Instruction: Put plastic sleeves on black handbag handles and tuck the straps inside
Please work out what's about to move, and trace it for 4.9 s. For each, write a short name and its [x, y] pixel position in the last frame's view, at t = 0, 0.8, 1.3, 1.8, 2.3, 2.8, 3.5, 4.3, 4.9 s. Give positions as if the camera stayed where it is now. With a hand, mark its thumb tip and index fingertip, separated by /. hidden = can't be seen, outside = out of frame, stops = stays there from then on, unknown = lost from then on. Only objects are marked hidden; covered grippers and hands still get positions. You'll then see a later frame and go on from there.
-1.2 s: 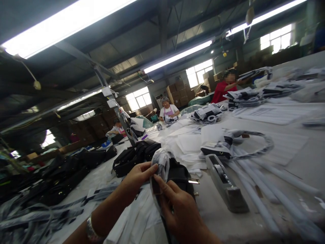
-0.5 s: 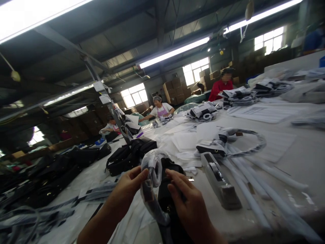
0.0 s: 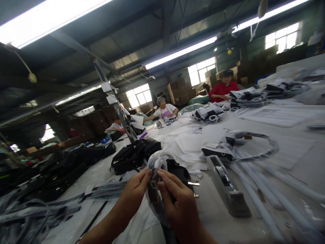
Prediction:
black handbag with coiled sleeved strap: [172, 190] [157, 191] [164, 185] [161, 189] [167, 204] [168, 213] [164, 216] [158, 219] [161, 217]
brown paper strip: hidden [180, 180] [181, 175] [182, 168] [185, 160] hidden hidden [141, 172] [152, 176]
left hand: [157, 170]/[161, 170] [139, 167]/[135, 164] [146, 167]/[145, 166] [146, 167]/[147, 165] [155, 162]/[158, 159] [160, 169]/[165, 163] [159, 173]/[160, 162] [153, 178]/[154, 164] [152, 176]/[154, 163]
right hand: [162, 185]/[156, 171] [188, 182]/[187, 181] [173, 170]/[175, 168] [174, 168]/[175, 165] [194, 163]/[190, 161] [165, 173]/[166, 172] [161, 170]/[155, 170] [161, 184]/[158, 177] [165, 174]/[172, 175]

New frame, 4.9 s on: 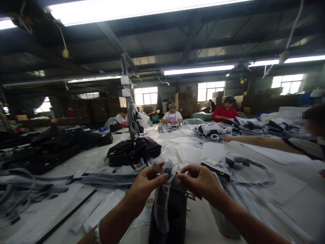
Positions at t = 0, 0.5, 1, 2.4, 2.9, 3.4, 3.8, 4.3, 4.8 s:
black handbag with coiled sleeved strap: [170, 213] [170, 205] [173, 203] [177, 210] [173, 209] [167, 210] [167, 210] [166, 216] [164, 221]
brown paper strip: [168, 174] [181, 178] [189, 167] hidden hidden [160, 169] [181, 181] [169, 179] [164, 185]
left hand: [169, 174]/[167, 163] [164, 172]/[161, 160] [166, 169]/[162, 160] [171, 173]/[166, 162] [171, 176]/[167, 167] [169, 178]/[168, 172] [167, 181]/[166, 172] [168, 184]/[163, 173] [160, 183]/[160, 177]
right hand: [177, 175]/[181, 178] [192, 178]/[190, 178] [192, 174]/[190, 174] [171, 178]/[169, 177] [171, 167]/[166, 175] [172, 170]/[169, 182] [179, 183]/[174, 178] [171, 184]/[167, 181] [164, 190]/[165, 185]

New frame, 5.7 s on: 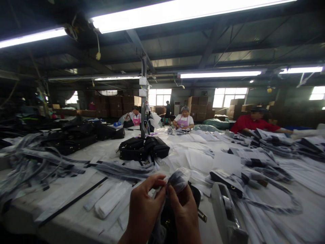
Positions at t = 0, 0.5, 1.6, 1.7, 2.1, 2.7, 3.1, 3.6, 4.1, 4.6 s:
black handbag with coiled sleeved strap: [171, 217] [178, 211] [174, 215] [175, 216] [175, 216] [177, 215] [175, 217] [175, 217] [178, 214] [176, 217]
left hand: [166, 187]/[165, 178] [166, 203]/[177, 186] [172, 182]/[166, 174] [172, 182]/[166, 175] [172, 182]/[166, 175] [173, 183]/[169, 178] [174, 188]/[171, 181] [176, 192]/[170, 183] [175, 186]/[170, 180] [171, 178]/[171, 177]
right hand: [169, 187]/[172, 181] [172, 185]/[171, 178] [236, 209]/[238, 216] [237, 215]/[240, 227] [245, 215]/[239, 218] [204, 207]/[203, 216] [173, 184]/[179, 199] [175, 188]/[187, 207] [188, 184]/[192, 170] [182, 180]/[185, 166]

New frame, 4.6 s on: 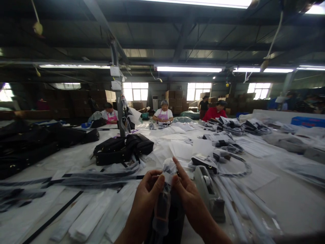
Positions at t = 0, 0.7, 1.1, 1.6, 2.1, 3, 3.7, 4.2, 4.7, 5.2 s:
black handbag with coiled sleeved strap: [170, 210] [171, 197] [167, 191] [168, 193] stops
small hang tag with string: hidden [136, 200] [139, 199] [141, 197] [141, 181] [176, 195] [178, 194] [173, 189] [173, 190] [170, 189]
left hand: [163, 175]/[161, 174] [164, 221]/[156, 191] [141, 194]/[144, 186] [145, 188]/[143, 184] [145, 162]/[143, 166] [164, 165]/[164, 171] [160, 172]/[161, 173] [167, 181]/[164, 184] [165, 171]/[163, 175] [150, 171]/[149, 163]
right hand: [174, 174]/[174, 159] [171, 148]/[176, 140] [177, 159]/[184, 149] [187, 187]/[197, 173] [174, 197]/[173, 188] [173, 191]/[168, 190] [174, 184]/[174, 188] [169, 179]/[167, 182] [170, 185]/[167, 185] [173, 193]/[172, 190]

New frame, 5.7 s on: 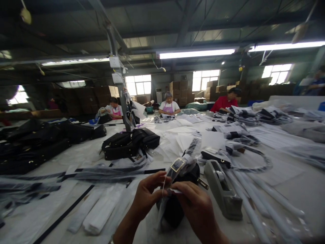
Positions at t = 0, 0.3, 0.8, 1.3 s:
small hang tag with string: [172, 192] [169, 185] [160, 190] [162, 210]
left hand: [167, 193]/[164, 173] [168, 196]/[164, 171] [162, 191]/[158, 172] [161, 208]/[159, 205]
right hand: [176, 191]/[170, 188] [171, 188]/[166, 168] [175, 187]/[177, 161] [174, 187]/[171, 183]

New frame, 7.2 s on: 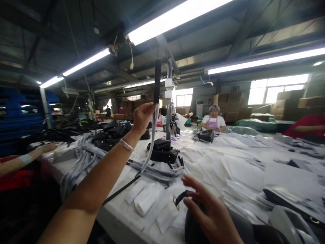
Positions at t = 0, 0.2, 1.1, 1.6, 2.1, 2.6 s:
black handbag with gold clasp: [223, 229] outside stops
long black strap in plastic sleeve: [153, 136] [166, 101] [166, 232] outside outside outside
left hand: [158, 106]/[157, 104] outside [158, 168]/[160, 168] outside outside outside
right hand: [182, 191]/[183, 168] [160, 168]/[178, 139] unknown

